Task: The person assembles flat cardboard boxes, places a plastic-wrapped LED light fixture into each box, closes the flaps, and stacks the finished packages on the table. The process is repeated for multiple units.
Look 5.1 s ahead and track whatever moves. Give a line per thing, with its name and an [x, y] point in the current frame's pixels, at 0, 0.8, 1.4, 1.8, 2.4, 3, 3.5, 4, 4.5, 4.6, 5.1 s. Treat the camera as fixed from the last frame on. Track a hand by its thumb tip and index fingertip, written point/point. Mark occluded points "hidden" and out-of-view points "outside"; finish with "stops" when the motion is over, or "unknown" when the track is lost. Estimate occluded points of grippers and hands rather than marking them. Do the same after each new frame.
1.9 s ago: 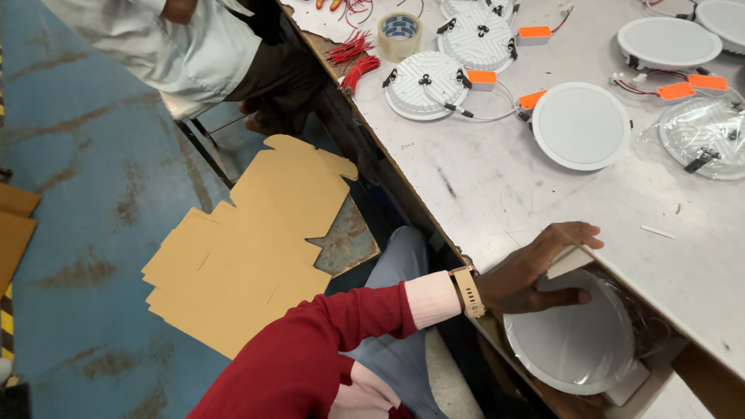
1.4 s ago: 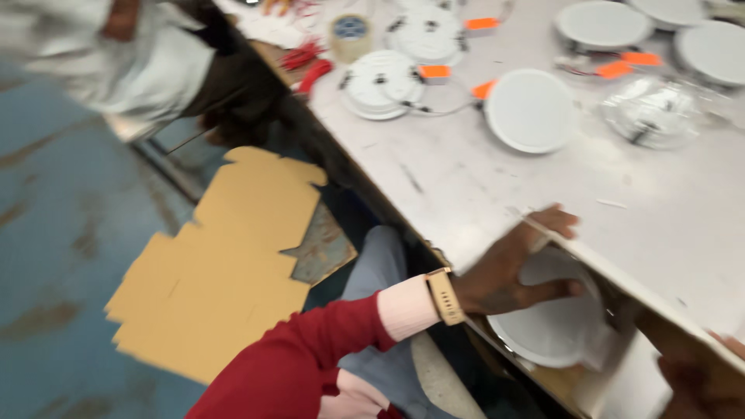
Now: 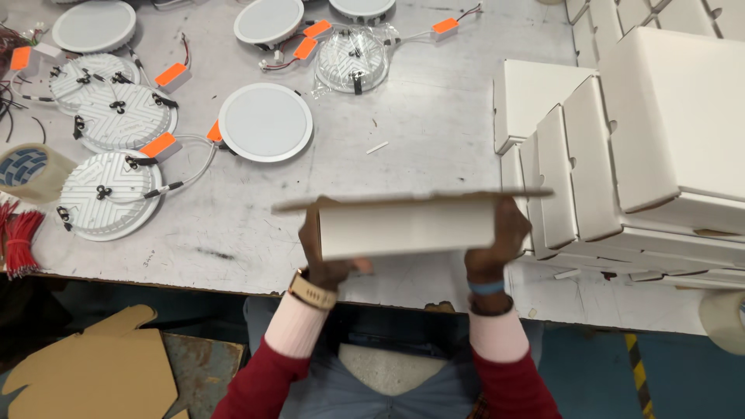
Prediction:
white cardboard box: [407, 227] [402, 201] [399, 200] [389, 205] [382, 194] [390, 196] [395, 199] [390, 196] [406, 195] [404, 191] [421, 204]
left hand: [364, 264]/[349, 200] [313, 175]/[284, 131] [325, 157]/[309, 141] [329, 166]/[323, 137] [331, 164]/[323, 132] [322, 176]/[324, 150] [328, 166]/[337, 125] [326, 171]/[327, 150] [373, 206]/[369, 188] [372, 206]/[367, 191] [334, 263]/[312, 236]
right hand: [482, 208]/[477, 196] [499, 181]/[523, 139] [507, 168]/[505, 145] [506, 169]/[510, 147] [491, 179]/[500, 146] [503, 204]/[516, 176] [502, 169]/[499, 139] [487, 182]/[498, 154] [463, 201]/[463, 184] [460, 198]/[458, 185] [425, 257]/[463, 220]

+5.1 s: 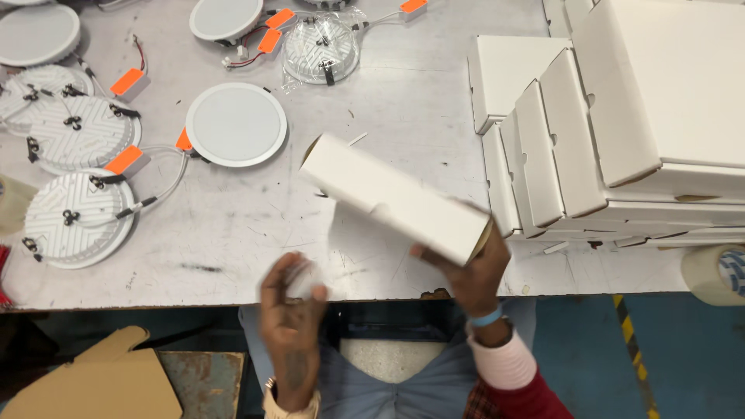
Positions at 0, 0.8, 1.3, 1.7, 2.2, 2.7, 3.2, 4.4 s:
white cardboard box: [396, 204] [518, 42] [528, 47] [514, 51] stops
left hand: [314, 270]/[290, 243] [488, 57]/[446, 45] [512, 73]/[472, 66] [494, 164]/[482, 147] [398, 260]/[394, 234] [395, 255]/[392, 238] stops
right hand: [409, 252]/[443, 210] [411, 256]/[410, 242] [414, 257]/[413, 240] [408, 257]/[409, 240] [408, 224]/[408, 215] stops

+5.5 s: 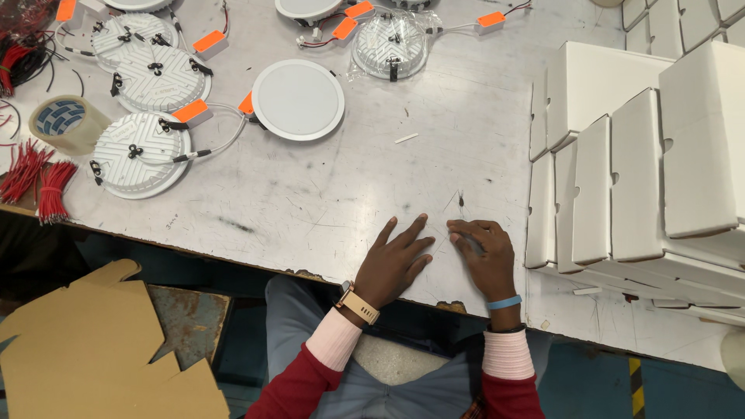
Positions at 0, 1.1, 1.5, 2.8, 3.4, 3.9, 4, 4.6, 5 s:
round white LED light with orange driver: [298, 99] [298, 99] [298, 99] [293, 101] [257, 43] stops
small white strip: [406, 139] [406, 139] [406, 139] [406, 139] [406, 139] [412, 134] [413, 138] [427, 243] [424, 242]
left hand: [429, 259]/[431, 240] [430, 262]/[432, 240] [431, 262]/[432, 240] [318, 141]/[326, 141] [302, 113]/[310, 110] [404, 135]/[399, 133] [402, 136]/[400, 134] [420, 243]/[418, 241] [418, 242]/[416, 239]
right hand: [451, 236]/[451, 223] [452, 236]/[452, 224] [450, 237]/[451, 226] [449, 232]/[448, 222] [447, 232]/[448, 221] [449, 234]/[450, 224] [448, 234]/[449, 224] [429, 242]/[431, 238] [426, 249]/[429, 243]

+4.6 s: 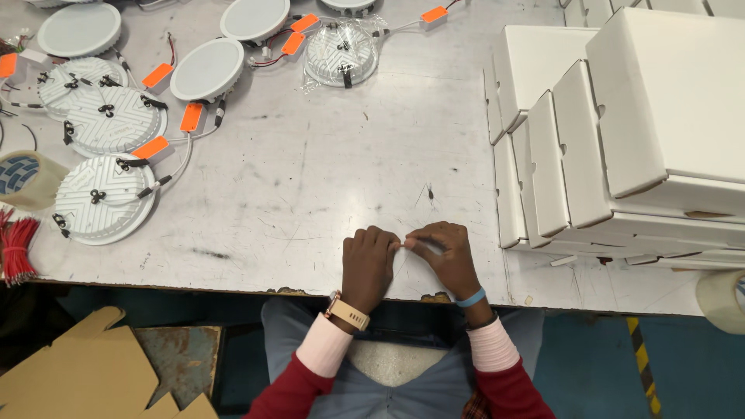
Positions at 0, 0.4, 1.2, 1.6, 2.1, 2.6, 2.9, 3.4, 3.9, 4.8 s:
small white strip: [403, 243] [400, 242] [498, 286] hidden hidden hidden hidden hidden hidden hidden
stack of flat brown cardboard blanks: hidden hidden hidden hidden hidden outside [371, 27] [334, 57] [302, 282] outside
left hand: [397, 245]/[395, 242] [395, 244]/[393, 241] [393, 243]/[391, 239] [394, 246]/[392, 242] [400, 243]/[394, 233] [340, 40]/[340, 43] [344, 49]/[341, 67] [325, 74]/[319, 75] outside/[212, 411] outside
right hand: [405, 242]/[407, 238] [404, 250]/[406, 243] [519, 299]/[521, 291] [657, 328]/[692, 347] [455, 253]/[455, 247] [459, 253]/[457, 246] [461, 249]/[459, 243] [464, 245]/[462, 239] [471, 244]/[455, 235] outside/[205, 395]

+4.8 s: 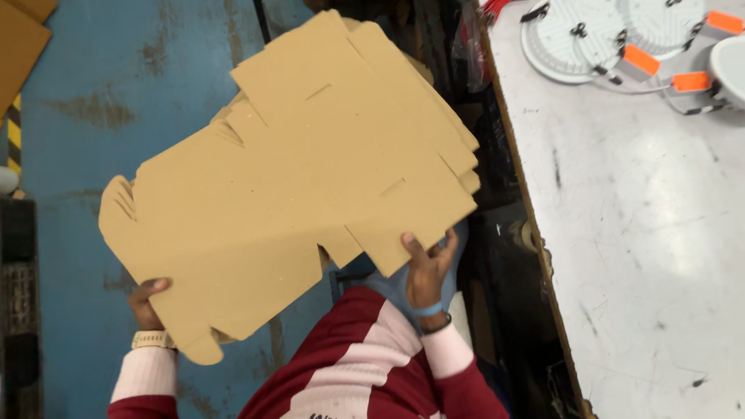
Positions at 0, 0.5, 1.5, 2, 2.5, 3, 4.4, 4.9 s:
stack of flat brown cardboard blanks: [297, 186] [309, 156] [534, 218] stops
foldable white and brown cardboard box: hidden hidden [722, 335] [663, 388] [687, 393] [701, 405] outside [737, 387]
left hand: [165, 276]/[174, 251] [210, 211]/[208, 197] [572, 326]/[572, 294] [566, 355]/[552, 327] [559, 348]/[586, 311] [614, 345]/[604, 344] [698, 355]/[714, 309] [666, 341]/[655, 332]
right hand: [411, 238]/[440, 220] [397, 213]/[408, 209] outside outside outside outside outside [624, 357]/[639, 383]

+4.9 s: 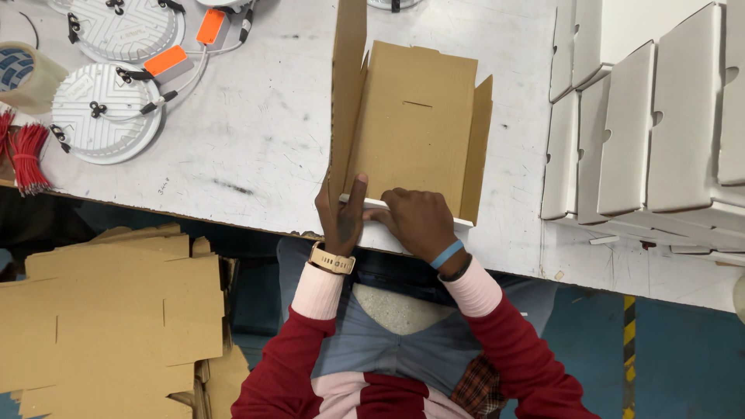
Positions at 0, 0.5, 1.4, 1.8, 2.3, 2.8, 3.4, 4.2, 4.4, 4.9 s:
foldable white and brown cardboard box: [410, 145] [423, 137] [439, 168] [402, 155] [408, 149] [411, 153] [407, 143] [401, 141] [402, 146] [305, 147]
left hand: [360, 179]/[356, 178] [352, 179]/[322, 160] [356, 181]/[344, 147] [383, 212]/[364, 214] [371, 212]/[376, 179] [368, 270]/[382, 185] [361, 183]/[337, 150] [446, 207]/[421, 197] [462, 229]/[460, 188] [260, 158]/[215, 114]
right hand: [366, 215]/[393, 209] [414, 219]/[426, 212] [502, 216]/[507, 197] [433, 271]/[438, 268] [471, 222]/[481, 201] [474, 192]/[482, 202] [457, 184]/[475, 181] [459, 190]/[473, 200] [461, 195]/[489, 171] [385, 105]/[380, 90]

